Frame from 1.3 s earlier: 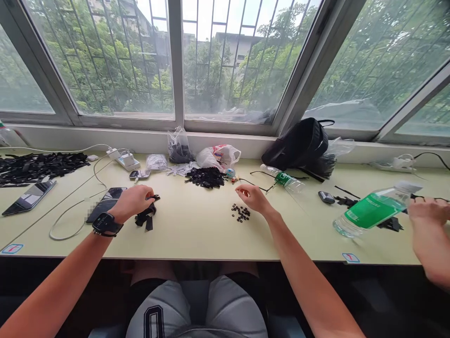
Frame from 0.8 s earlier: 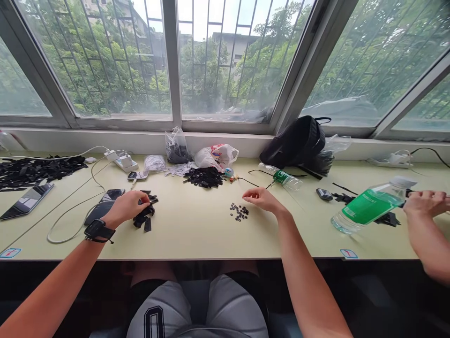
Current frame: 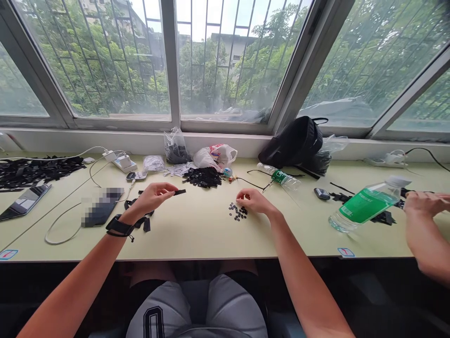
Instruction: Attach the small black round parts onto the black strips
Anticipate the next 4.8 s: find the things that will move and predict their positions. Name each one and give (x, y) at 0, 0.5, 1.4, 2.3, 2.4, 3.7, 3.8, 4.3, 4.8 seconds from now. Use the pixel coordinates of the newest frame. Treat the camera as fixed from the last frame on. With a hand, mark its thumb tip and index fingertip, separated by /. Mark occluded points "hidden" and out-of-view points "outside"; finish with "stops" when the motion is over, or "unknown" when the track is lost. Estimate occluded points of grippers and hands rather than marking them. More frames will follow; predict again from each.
black strip: (179, 192) (201, 193) (205, 197) (204, 195) (202, 192) (202, 213) stops
left hand: (178, 193)/(179, 193) (202, 196)/(201, 192) (203, 200)/(206, 194) (205, 196)/(205, 195) (204, 194)/(202, 194) (201, 211)/(200, 210) (201, 211)/(200, 210) (199, 214)/(209, 210) (203, 217)/(209, 207)
right hand: (237, 200)/(238, 202) (205, 214)/(204, 215) (210, 201)/(207, 195) (205, 201)/(208, 195) (207, 199)/(209, 195) (207, 213)/(208, 210) (207, 213)/(208, 210) (210, 208)/(214, 206) (213, 203)/(214, 204)

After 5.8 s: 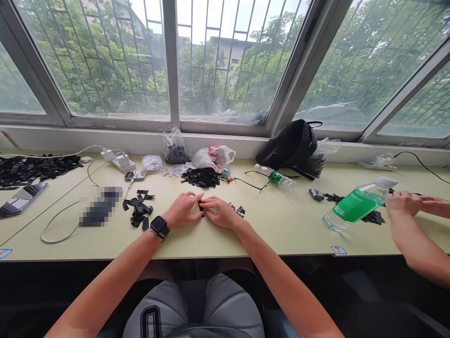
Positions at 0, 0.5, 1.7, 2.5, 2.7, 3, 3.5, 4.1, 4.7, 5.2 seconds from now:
small black round part: hidden hidden (233, 205) (205, 207) (205, 207) hidden hidden hidden hidden hidden
right hand: (207, 211)/(198, 210) (208, 215)/(196, 208) (234, 205)/(235, 207) (207, 209)/(204, 211) (207, 207)/(205, 211) (207, 209)/(204, 212) (208, 209)/(206, 208) (208, 209)/(206, 211) (208, 209)/(204, 209) (206, 200)/(206, 204)

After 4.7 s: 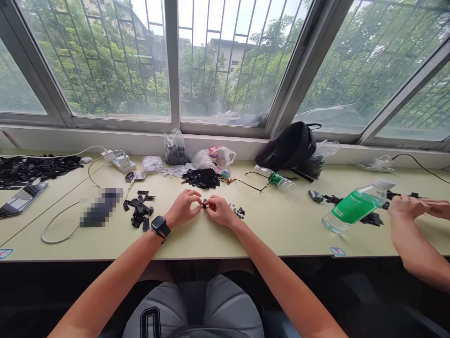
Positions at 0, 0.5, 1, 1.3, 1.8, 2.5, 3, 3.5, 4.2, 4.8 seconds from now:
black strip: hidden hidden hidden hidden hidden hidden hidden (170, 197) (206, 198) (207, 201)
left hand: (202, 207)/(204, 207) (198, 199)/(200, 197) (206, 204)/(209, 199) (204, 199)/(203, 199) (199, 205)/(201, 206) (198, 201)/(198, 196) (174, 195)/(177, 191) (173, 194)/(173, 196) (209, 207)/(210, 197) (205, 199)/(204, 202)
right hand: (209, 210)/(205, 210) (206, 201)/(207, 205) (207, 200)/(205, 206) (206, 202)/(205, 198) (208, 205)/(207, 203) (199, 198)/(199, 196) (225, 200)/(222, 200) (224, 196)/(223, 198) (206, 201)/(212, 207) (208, 201)/(212, 205)

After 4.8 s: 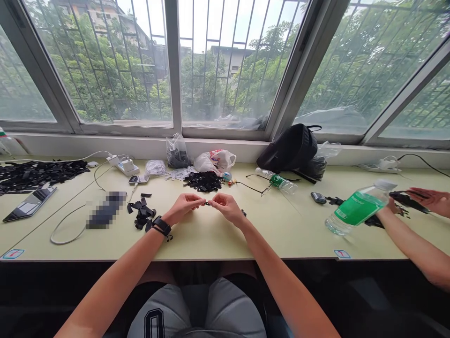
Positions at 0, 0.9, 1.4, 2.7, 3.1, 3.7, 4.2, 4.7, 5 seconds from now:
small black round part: hidden hidden (243, 213) (212, 215) (211, 216) hidden hidden hidden hidden
right hand: (209, 203)/(213, 207) (241, 207)/(241, 208) (244, 214)/(244, 214) (213, 209)/(215, 210) (212, 217)/(212, 218) (213, 205)/(211, 200) (212, 203)/(216, 207) (210, 205)/(215, 208) (211, 200)/(216, 204)

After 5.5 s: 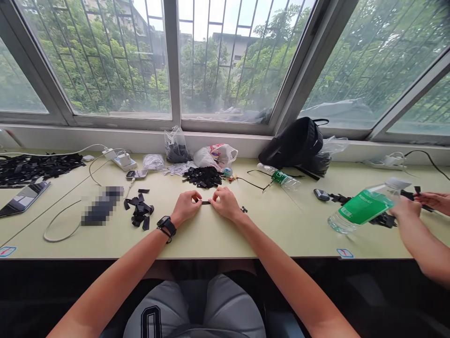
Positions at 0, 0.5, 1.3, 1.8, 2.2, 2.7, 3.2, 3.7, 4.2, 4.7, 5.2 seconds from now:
black strip: (205, 203) (207, 207) (207, 210) stops
small black round part: hidden hidden hidden hidden (232, 201) (233, 191) (212, 206) hidden hidden hidden hidden
left hand: (202, 202)/(202, 201) (202, 211)/(213, 208) (210, 213)/(212, 203) (211, 215)/(213, 206) (212, 217)/(212, 205) (212, 217)/(212, 204) (212, 217)/(213, 204) (211, 217)/(214, 205) (211, 217)/(212, 209) stops
right hand: (210, 200)/(215, 204) (225, 189)/(227, 193) (233, 203)/(234, 203) (232, 203)/(233, 203) (232, 200)/(235, 202) (232, 194)/(233, 191) (213, 206)/(212, 202) (212, 206)/(208, 208) (211, 207)/(205, 207) stops

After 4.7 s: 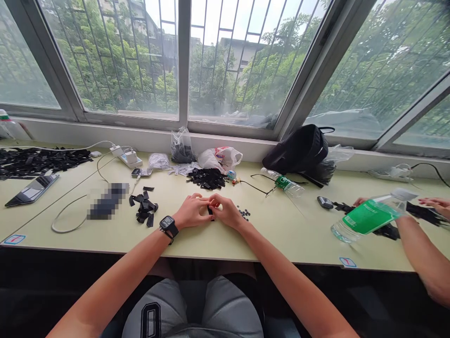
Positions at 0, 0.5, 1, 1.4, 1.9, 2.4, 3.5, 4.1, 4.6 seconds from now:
black strip: (210, 211) (210, 212) (209, 213) (211, 214) (211, 213) (211, 211) (213, 200) (213, 204) (216, 202)
left hand: (214, 218)/(215, 209) (213, 217)/(214, 211) (214, 218)/(215, 210) (213, 218)/(215, 211) (214, 218)/(214, 212) (212, 217)/(215, 210) (209, 200)/(208, 200) (212, 205)/(212, 208) (212, 204)/(210, 207)
right hand: (213, 208)/(210, 205) (213, 208)/(208, 208) (213, 208)/(208, 211) (214, 210)/(209, 212) (215, 209)/(212, 212) (215, 211)/(212, 214) (214, 203)/(215, 205) stops

